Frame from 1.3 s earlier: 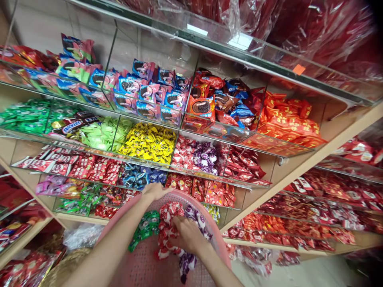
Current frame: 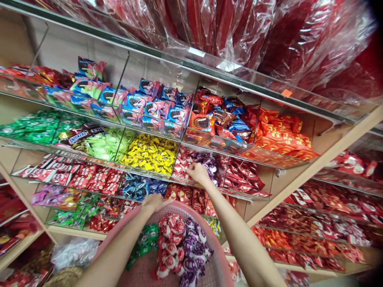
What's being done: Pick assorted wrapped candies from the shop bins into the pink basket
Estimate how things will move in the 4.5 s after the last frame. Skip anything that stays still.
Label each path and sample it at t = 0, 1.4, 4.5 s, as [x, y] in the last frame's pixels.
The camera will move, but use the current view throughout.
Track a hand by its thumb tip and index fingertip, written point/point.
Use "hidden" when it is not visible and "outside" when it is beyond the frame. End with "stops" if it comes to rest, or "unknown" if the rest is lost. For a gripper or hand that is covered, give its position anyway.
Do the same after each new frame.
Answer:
pink plastic basket: [163, 259] [161, 265] [114, 278]
red and white wrapped candy: [189, 168] [176, 224] hidden
left hand: [173, 199]/[161, 203] [174, 199]/[162, 203] [99, 223]/[78, 237]
right hand: [189, 170]/[190, 171] [179, 233]/[175, 229] [200, 198]/[197, 191]

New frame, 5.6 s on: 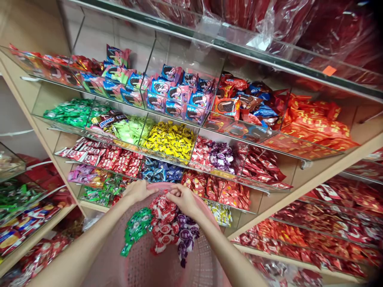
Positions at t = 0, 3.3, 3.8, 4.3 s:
pink plastic basket: [157, 249] [213, 265] [201, 259] [198, 254]
left hand: [158, 188]/[146, 189] [188, 207]/[184, 211] [189, 206]/[181, 213] unknown
right hand: [167, 195]/[169, 190] [248, 231]/[235, 218] [229, 224]/[223, 220] [222, 220]/[222, 219]

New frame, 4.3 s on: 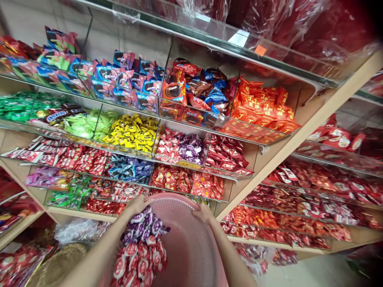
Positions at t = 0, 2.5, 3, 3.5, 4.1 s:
right hand: [194, 213]/[194, 212] [178, 225]/[174, 224] unknown

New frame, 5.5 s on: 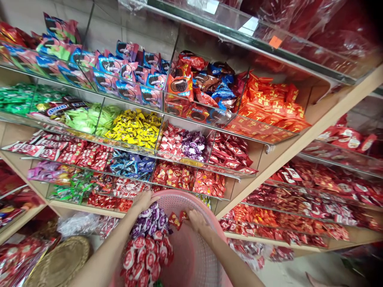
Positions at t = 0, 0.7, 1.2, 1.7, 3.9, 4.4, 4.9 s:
red and gold candy packet: hidden [183, 228] [183, 228] [183, 228] [175, 231] stops
red and gold candy packet: hidden hidden [177, 174] [180, 209] [180, 223] stops

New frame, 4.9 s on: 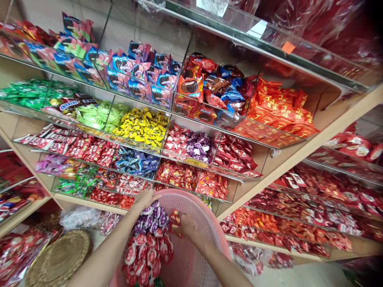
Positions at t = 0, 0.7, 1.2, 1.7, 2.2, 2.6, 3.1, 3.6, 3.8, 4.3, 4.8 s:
red and gold candy packet: hidden [182, 185] [177, 207] [178, 213] stops
red and gold candy packet: hidden hidden hidden hidden hidden hidden hidden [186, 202] [185, 211] [185, 220] [187, 217]
right hand: [176, 227]/[177, 216] [181, 182]/[179, 184] [184, 205]/[182, 210] [185, 209]/[184, 214] [188, 175]/[183, 169] [191, 177]/[188, 177] [198, 178]/[193, 173] [191, 203]/[191, 205] [190, 210]/[190, 211] [186, 221]/[187, 220] [184, 223]/[188, 220]

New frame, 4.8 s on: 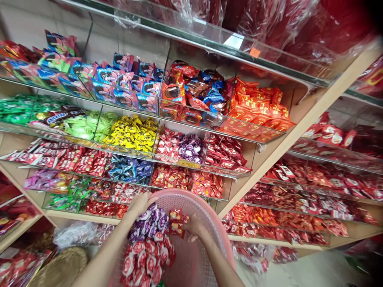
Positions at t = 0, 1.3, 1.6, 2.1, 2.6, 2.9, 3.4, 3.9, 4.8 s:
red and gold candy packet: hidden hidden [170, 182] [186, 213] [185, 216] stops
red and gold candy packet: hidden hidden hidden hidden hidden hidden hidden [173, 182] [187, 216]

